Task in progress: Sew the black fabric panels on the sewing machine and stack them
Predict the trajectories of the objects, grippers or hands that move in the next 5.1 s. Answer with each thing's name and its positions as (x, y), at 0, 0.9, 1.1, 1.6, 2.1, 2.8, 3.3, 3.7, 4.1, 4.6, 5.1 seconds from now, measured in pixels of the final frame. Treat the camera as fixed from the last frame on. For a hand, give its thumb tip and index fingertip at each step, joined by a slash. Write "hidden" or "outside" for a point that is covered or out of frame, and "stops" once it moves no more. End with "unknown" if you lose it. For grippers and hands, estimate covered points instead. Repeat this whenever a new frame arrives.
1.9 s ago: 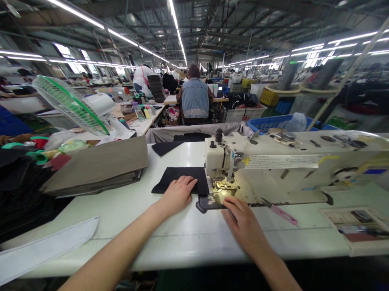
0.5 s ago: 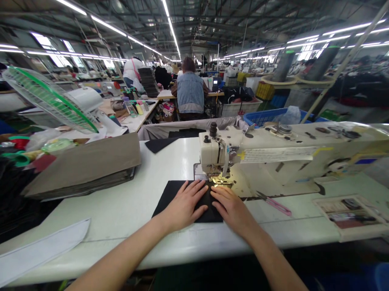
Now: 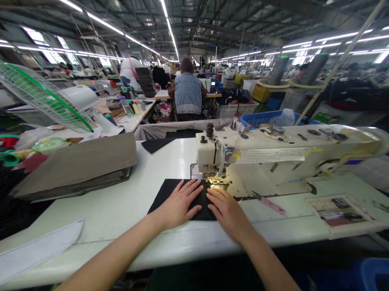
black fabric panel: (184, 200) (179, 173) (178, 169) (177, 170) (173, 172) hidden hidden hidden hidden hidden hidden
black fabric panel with olive backing: (82, 162) (82, 162) (82, 162) (82, 162) (82, 162) (80, 165) (94, 155) (171, 204) (191, 225) (188, 212) (190, 212)
left hand: (200, 207)/(206, 189) (197, 191)/(206, 185) (197, 186)/(205, 180) (198, 188)/(205, 179) (184, 187)/(188, 177) (120, 171)/(123, 174) (85, 150)/(80, 153) (178, 243)/(180, 247) (160, 255)/(159, 259) (170, 201)/(167, 206) (169, 202)/(165, 208)
right hand: (211, 205)/(204, 196) (210, 192)/(207, 189) (211, 195)/(207, 191) (214, 204)/(210, 196) (214, 206)/(210, 197) (213, 210)/(211, 199) (213, 209)/(211, 199) (199, 256)/(189, 224) (231, 247)/(224, 248) (216, 205)/(213, 199) (216, 202)/(211, 201)

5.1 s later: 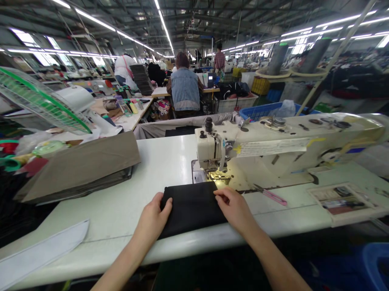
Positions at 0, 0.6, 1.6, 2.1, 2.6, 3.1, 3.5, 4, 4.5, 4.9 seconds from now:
black fabric panel with olive backing: (193, 207) (194, 207) (192, 210) (192, 210) (184, 202) (184, 197) (184, 196) (183, 181) (179, 167) (178, 168)
left hand: (171, 198)/(168, 205) (173, 199)/(169, 205) (166, 202)/(166, 202) (193, 211)/(192, 192) (207, 209)/(209, 187) unknown
right hand: (218, 196)/(213, 196) (219, 195)/(213, 194) (217, 197)/(214, 197) (206, 206)/(203, 193) (216, 202)/(207, 193) (215, 197)/(207, 189) (216, 202)/(208, 193) (215, 199)/(207, 194) (214, 193)/(209, 187) (215, 198)/(210, 189)

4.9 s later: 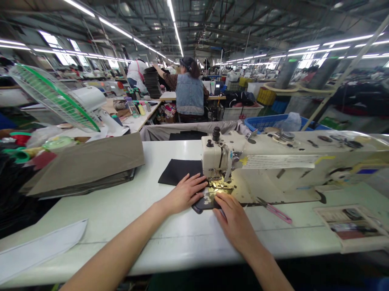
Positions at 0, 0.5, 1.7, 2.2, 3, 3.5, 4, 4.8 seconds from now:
black fabric panel with olive backing: (182, 173) (178, 181) (188, 206) (187, 202) (184, 179) (182, 173) (183, 172) (179, 173)
left hand: (202, 194)/(209, 185) (188, 196)/(195, 184) (205, 214)/(211, 195) (205, 211)/(211, 193) (202, 205)/(211, 196) (201, 194)/(209, 185) (202, 192)/(210, 185) (199, 194)/(203, 185)
right hand: (217, 208)/(212, 198) (223, 209)/(220, 201) (214, 213)/(209, 203) (215, 210)/(209, 200) (214, 201)/(210, 197) (215, 206)/(212, 200) (216, 210)/(213, 200) (216, 211)/(212, 202)

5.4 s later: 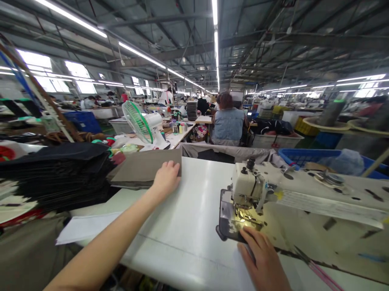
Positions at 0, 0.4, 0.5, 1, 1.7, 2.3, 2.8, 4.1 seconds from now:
black fabric panel with olive backing: (146, 166) (148, 165) (148, 165) (149, 166) (159, 160) (214, 244) (217, 225) (212, 243)
left hand: (179, 177)/(180, 173) (171, 174)/(171, 177) (171, 174)/(172, 178) (166, 175)/(167, 176) (155, 149)/(156, 150) outside (199, 207)/(196, 217) (193, 226)/(188, 232)
right hand: (241, 245)/(240, 232) (241, 243)/(240, 230) (241, 243)/(239, 230) (240, 247)/(240, 233) (240, 246)/(240, 232) outside/(227, 262) (240, 230)/(242, 229) (236, 236)/(232, 232)

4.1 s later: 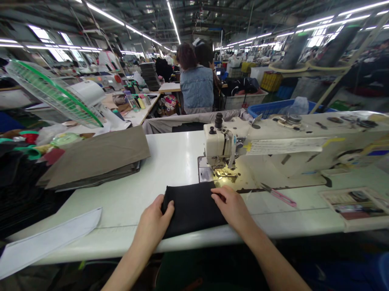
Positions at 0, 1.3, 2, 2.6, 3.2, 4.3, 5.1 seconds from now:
black fabric panel with olive backing: (193, 208) (193, 213) (191, 212) (191, 197) (191, 193) (186, 166) (185, 163)
left hand: (172, 201)/(168, 209) (166, 200)/(166, 206) (190, 208)/(192, 192) (212, 206)/(213, 183) (211, 202)/(213, 180) (206, 189)/(214, 179) (206, 180)/(207, 166)
right hand: (214, 195)/(210, 193) (216, 198)/(214, 197) (202, 204)/(199, 191) (216, 197)/(213, 187) (216, 193)/(212, 184) (217, 185)/(214, 180) (219, 195)/(215, 186)

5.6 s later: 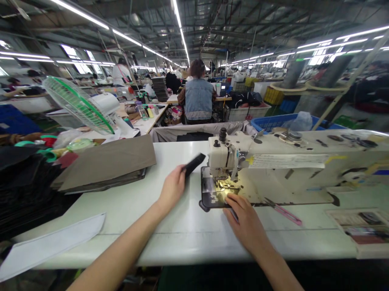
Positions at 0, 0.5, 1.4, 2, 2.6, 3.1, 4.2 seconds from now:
black fabric panel with olive backing: (193, 164) (198, 203) (193, 204) (192, 201) (192, 198) (191, 178) (190, 172)
left hand: (182, 171)/(188, 165) (193, 209)/(195, 207) (212, 208)/(218, 193) (212, 206)/(218, 191) (209, 228)/(223, 217) (208, 197)/(217, 190) (207, 188)/(203, 171)
right hand: (227, 208)/(223, 199) (218, 210)/(215, 200) (219, 208)/(214, 196) (219, 207)/(215, 195) (224, 226)/(219, 213) (220, 197)/(218, 192) (223, 206)/(219, 198)

